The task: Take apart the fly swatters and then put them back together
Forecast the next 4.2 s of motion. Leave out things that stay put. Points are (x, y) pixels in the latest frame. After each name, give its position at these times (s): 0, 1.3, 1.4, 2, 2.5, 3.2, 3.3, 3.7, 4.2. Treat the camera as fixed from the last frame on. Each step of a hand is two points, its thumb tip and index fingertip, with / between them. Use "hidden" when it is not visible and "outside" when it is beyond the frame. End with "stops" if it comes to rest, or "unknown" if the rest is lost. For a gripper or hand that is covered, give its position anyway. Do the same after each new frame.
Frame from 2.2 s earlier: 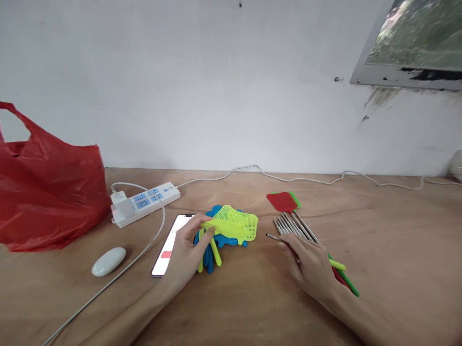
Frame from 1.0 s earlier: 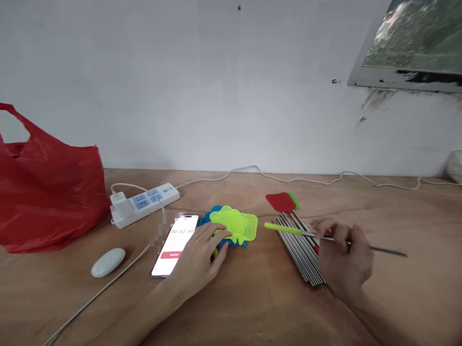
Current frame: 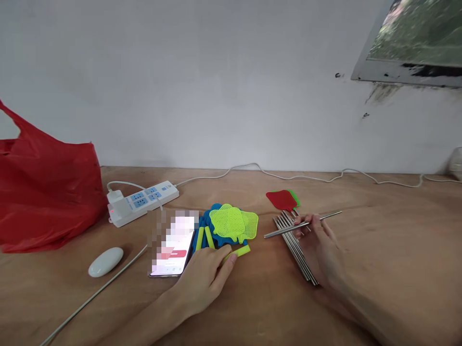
yellow-green handle grip: (239, 253) (214, 247) (215, 250) (218, 252) (215, 236) stops
telescopic metal rod: (303, 224) (292, 239) (293, 238) (298, 253) (272, 253) (261, 250) (261, 250) (259, 252) (257, 249)
left hand: (236, 254)/(227, 274) (215, 239)/(218, 229) (216, 239)/(217, 228) (221, 237)/(220, 236) (226, 244)/(228, 237) (232, 255)/(233, 261) (231, 255)/(233, 262) (232, 257)/(234, 265) (229, 255)/(229, 259)
right hand: (312, 216)/(306, 225) (297, 221)/(292, 233) (297, 222)/(292, 233) (286, 226)/(276, 237) (270, 258)/(266, 267) (269, 254)/(278, 261) (270, 252)/(278, 259) (270, 253)/(265, 253) (275, 248)/(270, 245)

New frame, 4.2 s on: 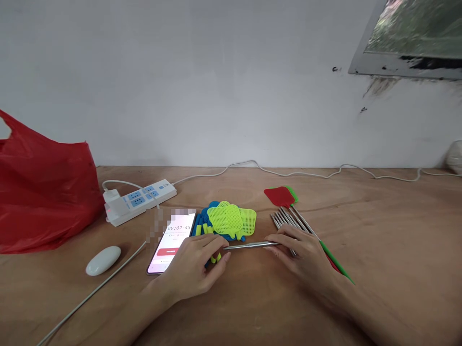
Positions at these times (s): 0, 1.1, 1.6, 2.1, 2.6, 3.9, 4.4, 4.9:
telescopic metal rod: (254, 245) (255, 252) (254, 258) (256, 263) (259, 262) (257, 278) (255, 273) (255, 277)
left hand: (226, 252)/(226, 255) (234, 252)/(229, 266) (239, 260)/(227, 272) (233, 265)/(223, 279) (227, 267)/(224, 278) (237, 279)/(227, 291) (232, 277)/(225, 287) (241, 282)/(233, 288)
right hand: (272, 244)/(267, 242) (264, 255)/(272, 258) (263, 260)/(271, 267) (274, 263)/(284, 275) (279, 264)/(288, 275) (268, 280)/(269, 284) (270, 278)/(274, 287) (272, 279)/(275, 289)

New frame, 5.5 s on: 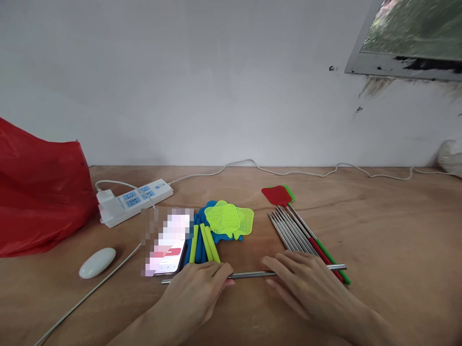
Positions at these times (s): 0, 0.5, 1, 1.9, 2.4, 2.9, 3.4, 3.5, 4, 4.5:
telescopic metal rod: (254, 275) (260, 274) (282, 267) (271, 270) (256, 273) (264, 244) (281, 246) stops
left hand: (229, 277)/(225, 289) (216, 277)/(212, 291) (198, 251)/(191, 266) (213, 239)/(227, 235) (220, 240)/(227, 223) (225, 237)/(226, 215) (231, 251)/(242, 249) (234, 255)/(243, 256) (235, 259)/(244, 265) (235, 259)/(242, 266)
right hand: (269, 278)/(269, 278) (288, 276)/(296, 288) (297, 272)/(288, 267) (285, 270)/(289, 280) (259, 277)/(260, 283) (259, 249)/(274, 260) (273, 235)/(285, 248) (276, 237)/(287, 247) (291, 222)/(290, 223) (302, 224)/(303, 227)

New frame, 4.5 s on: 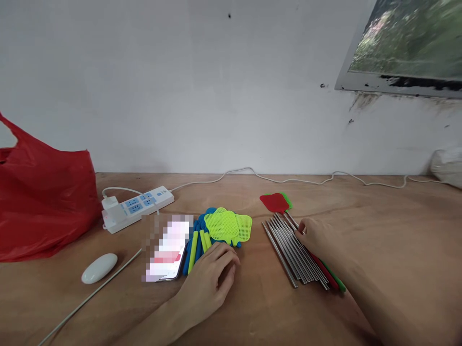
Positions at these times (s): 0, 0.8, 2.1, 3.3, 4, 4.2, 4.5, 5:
red swatter head: (274, 203) (263, 181) (226, 241) (217, 225) (219, 218) (220, 215) (224, 229) (230, 225)
red handle grip: (325, 272) hidden (326, 241) (331, 248) (329, 251) stops
telescopic metal rod: (297, 230) (294, 215) (282, 244) (292, 238) (287, 238) stops
left hand: (233, 264)/(241, 272) (233, 264)/(242, 271) (216, 231)/(220, 234) (210, 225)/(199, 222) (214, 227)/(210, 221) (214, 226)/(209, 222) (206, 227)/(217, 226) (211, 239)/(227, 230)
right hand: (300, 231)/(302, 235) (293, 217)/(292, 218) (275, 243)/(265, 242) (275, 236)/(267, 234) (276, 236)/(268, 234) (275, 238)/(267, 236) stops

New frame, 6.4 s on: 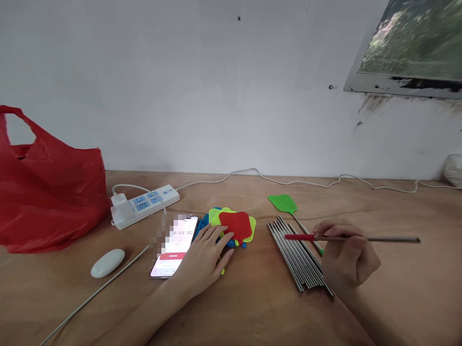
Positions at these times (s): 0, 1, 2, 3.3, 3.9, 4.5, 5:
red handle grip: (300, 237) (242, 255) (239, 248) (224, 248) stops
telescopic metal rod: (357, 239) (276, 240) (293, 237) (283, 245) (287, 259) (264, 262) (260, 257)
left hand: (231, 249)/(236, 236) (239, 260)/(237, 263) (233, 250)/(232, 260) (218, 234)/(215, 228) (224, 239)/(226, 238) (234, 252)/(234, 259) (243, 264)/(236, 267)
right hand: (365, 241)/(335, 242) (277, 234)/(272, 243) (302, 219)/(300, 228) (288, 223)/(284, 236) (275, 237)/(265, 249) (267, 273)/(266, 278) (264, 260)/(267, 264)

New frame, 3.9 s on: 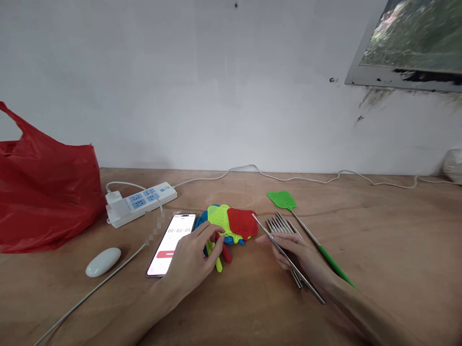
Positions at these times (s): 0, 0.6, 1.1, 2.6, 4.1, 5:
telescopic metal rod: (286, 257) (262, 259) (258, 254) (263, 265) (269, 268) (266, 273)
left hand: (221, 236)/(223, 236) (232, 250)/(232, 257) (241, 261)/(234, 265) (239, 271)/(224, 288) (230, 272)/(217, 289) (224, 271)/(215, 289)
right hand: (273, 235)/(263, 247) (265, 270)/(265, 276) (262, 257)/(265, 261) (277, 245)/(292, 275) (290, 248)/(304, 279) (287, 272)/(288, 284)

